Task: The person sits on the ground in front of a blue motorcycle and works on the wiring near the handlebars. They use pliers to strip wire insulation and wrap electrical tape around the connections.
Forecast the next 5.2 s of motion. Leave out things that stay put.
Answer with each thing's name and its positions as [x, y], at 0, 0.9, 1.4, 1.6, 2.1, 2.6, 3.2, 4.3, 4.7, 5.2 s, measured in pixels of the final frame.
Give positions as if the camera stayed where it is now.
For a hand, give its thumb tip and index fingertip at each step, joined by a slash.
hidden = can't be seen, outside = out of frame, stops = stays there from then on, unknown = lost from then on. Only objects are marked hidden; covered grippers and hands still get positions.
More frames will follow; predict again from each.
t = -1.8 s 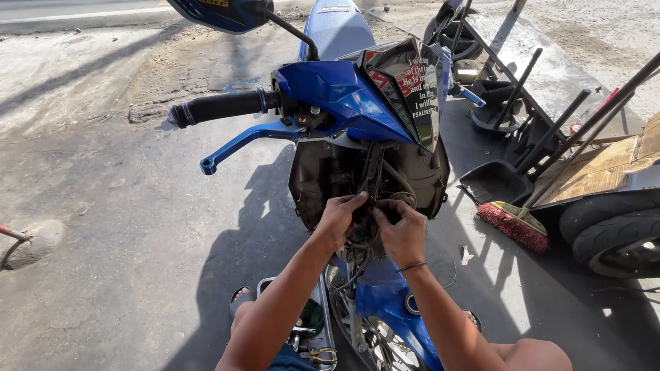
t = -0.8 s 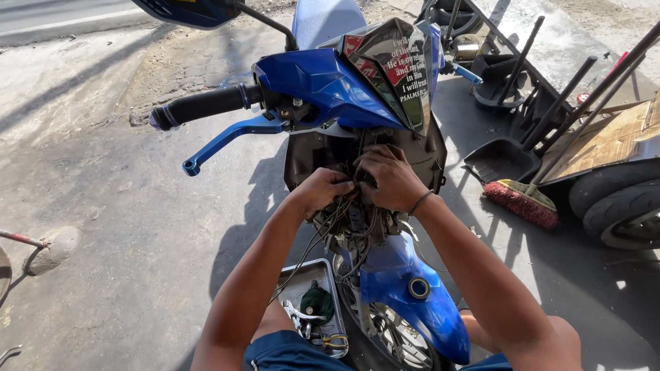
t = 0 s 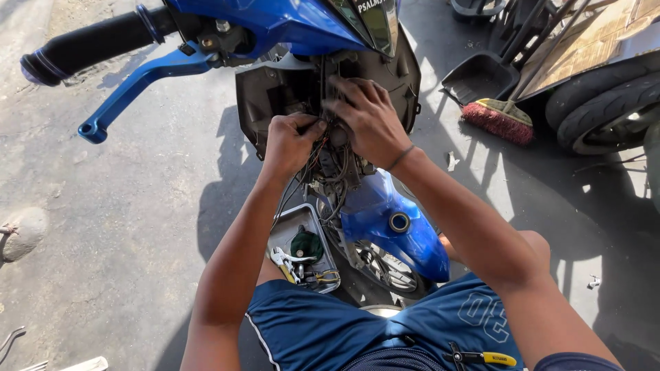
black and orange wire bundle: [318, 146] [322, 156] [322, 156] [322, 156] [322, 156] [322, 156] [322, 156] [322, 156] [322, 156] [328, 128]
small black electrical tape roll: hidden [401, 329] [411, 328] [411, 322] [420, 325] [421, 320] hidden [368, 259] [335, 179] [323, 128]
left hand: [324, 119]/[324, 117] [397, 336]/[398, 334] [417, 337]/[418, 326] [417, 330]/[416, 315] [420, 323]/[420, 334] [418, 325]/[422, 321] [425, 335]/[419, 323] [366, 257]/[370, 252] [331, 185]/[331, 182] [333, 130]/[329, 126]
right hand: [340, 122]/[325, 102] [445, 338]/[444, 329] [436, 337]/[433, 322] [426, 332]/[425, 322] [423, 333]/[429, 324] [425, 324]/[427, 318] [412, 330]/[413, 318] [366, 269]/[362, 265] [363, 192]/[347, 161] [328, 114]/[327, 110]

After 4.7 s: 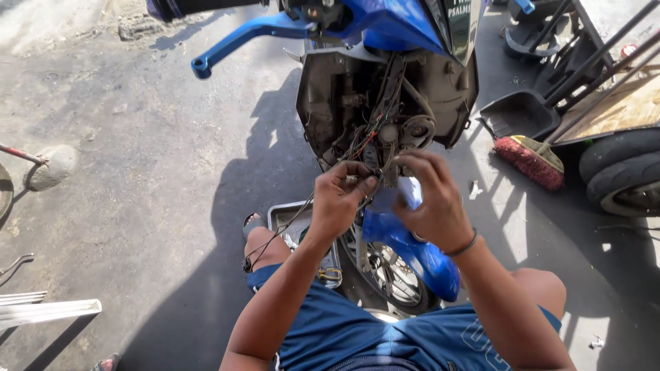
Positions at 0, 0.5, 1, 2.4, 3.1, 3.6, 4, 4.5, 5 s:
black and orange wire bundle: [367, 141] [376, 125] [368, 130] [370, 119] [368, 124] [374, 124] [366, 127] [372, 117] [370, 128]
small black electrical tape roll: [374, 173] [370, 124] [366, 114] [366, 103] [363, 105] [366, 111] [363, 106] [367, 108] [374, 115]
left hand: [369, 178]/[369, 175] [380, 128]/[377, 124] [369, 117]/[368, 113] [365, 109]/[360, 100] [370, 105]/[365, 100] [371, 111]/[363, 100] [368, 108]/[366, 109] [370, 111]/[362, 99] [373, 115]/[372, 110]
right hand: [402, 190]/[397, 156] [379, 112]/[379, 108] [379, 108]/[374, 103] [371, 104]/[372, 98] [370, 105]/[371, 100] [374, 102]/[372, 100] [371, 108]/[374, 102] [375, 106]/[374, 103] [376, 105]/[376, 104]

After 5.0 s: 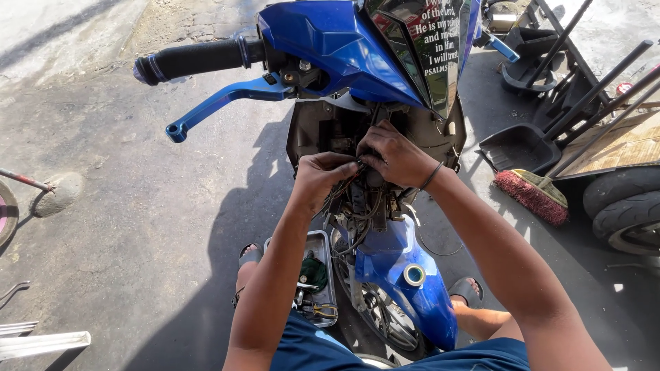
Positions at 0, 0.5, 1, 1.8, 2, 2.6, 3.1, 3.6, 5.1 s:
right hand: [359, 154]/[360, 153] [358, 156]/[361, 151] [360, 154]/[361, 152] [360, 153]/[362, 153] [360, 154]/[362, 152] [361, 152]/[364, 149] [364, 150]/[363, 148] [357, 146]/[360, 146] [364, 137]/[360, 145]

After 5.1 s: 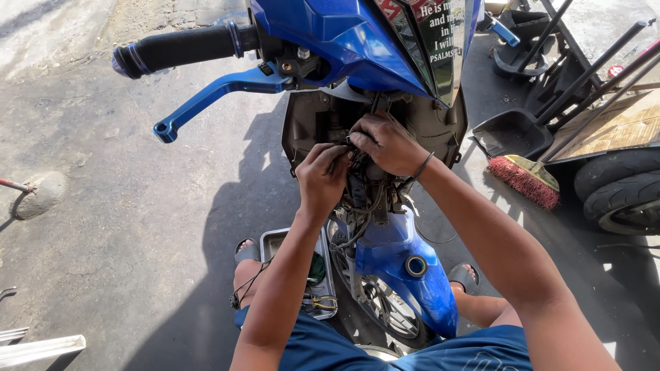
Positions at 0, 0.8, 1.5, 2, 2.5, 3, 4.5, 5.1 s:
left hand: [345, 147]/[346, 144] [345, 147]/[343, 133] [358, 147]/[354, 138] [350, 148]/[337, 123] [351, 141]/[350, 137] [348, 148]/[345, 138] [351, 149]/[345, 138] [347, 135]/[349, 131]

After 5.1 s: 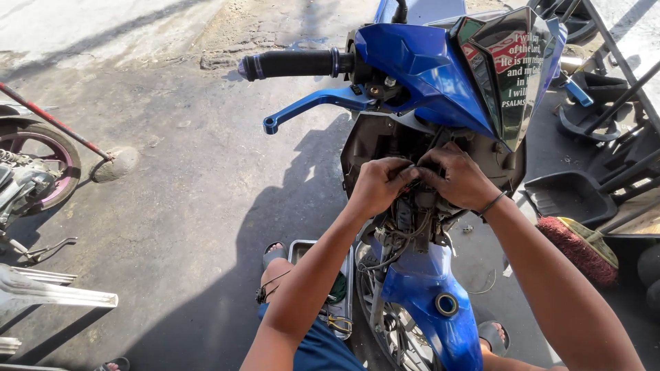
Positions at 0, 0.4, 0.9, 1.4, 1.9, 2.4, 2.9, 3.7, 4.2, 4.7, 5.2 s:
left hand: [412, 163]/[414, 161] [413, 177]/[409, 161] [414, 170]/[413, 167] [411, 178]/[406, 175] [406, 174]/[404, 172] [402, 169]/[406, 168] [396, 170]/[404, 173] [403, 172]/[408, 175] [400, 168]/[408, 174] [412, 178]/[407, 175] [420, 182]/[415, 170]
right hand: [417, 167]/[417, 166] [419, 170]/[420, 169] [420, 170]/[421, 170] [413, 167]/[411, 169] [412, 158]/[410, 174] [421, 162]/[416, 167] [413, 182]/[412, 169] [418, 162]/[413, 161] [420, 179]/[419, 160] [425, 172]/[421, 169] [419, 170]/[420, 167]

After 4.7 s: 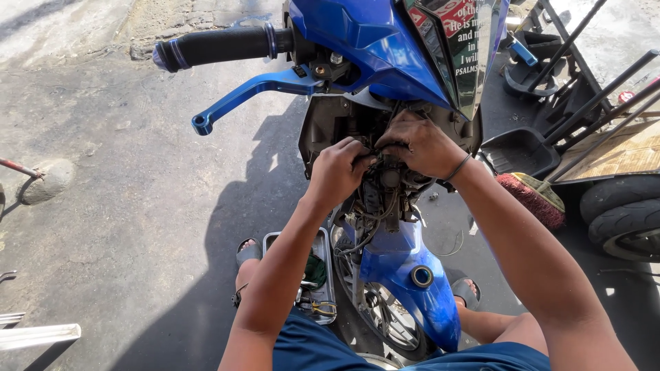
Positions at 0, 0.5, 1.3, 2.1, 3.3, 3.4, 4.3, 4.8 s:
small black electrical tape roll: [371, 154] [368, 149] [368, 148] [368, 152] [365, 137] [368, 137] [368, 146] [367, 141]
left hand: [370, 155]/[365, 153] [378, 158]/[372, 146] [365, 160]/[368, 144] [361, 149]/[363, 147] [363, 141]/[364, 134] [366, 142]/[367, 137] [368, 148]/[371, 137] [361, 141]/[368, 145]

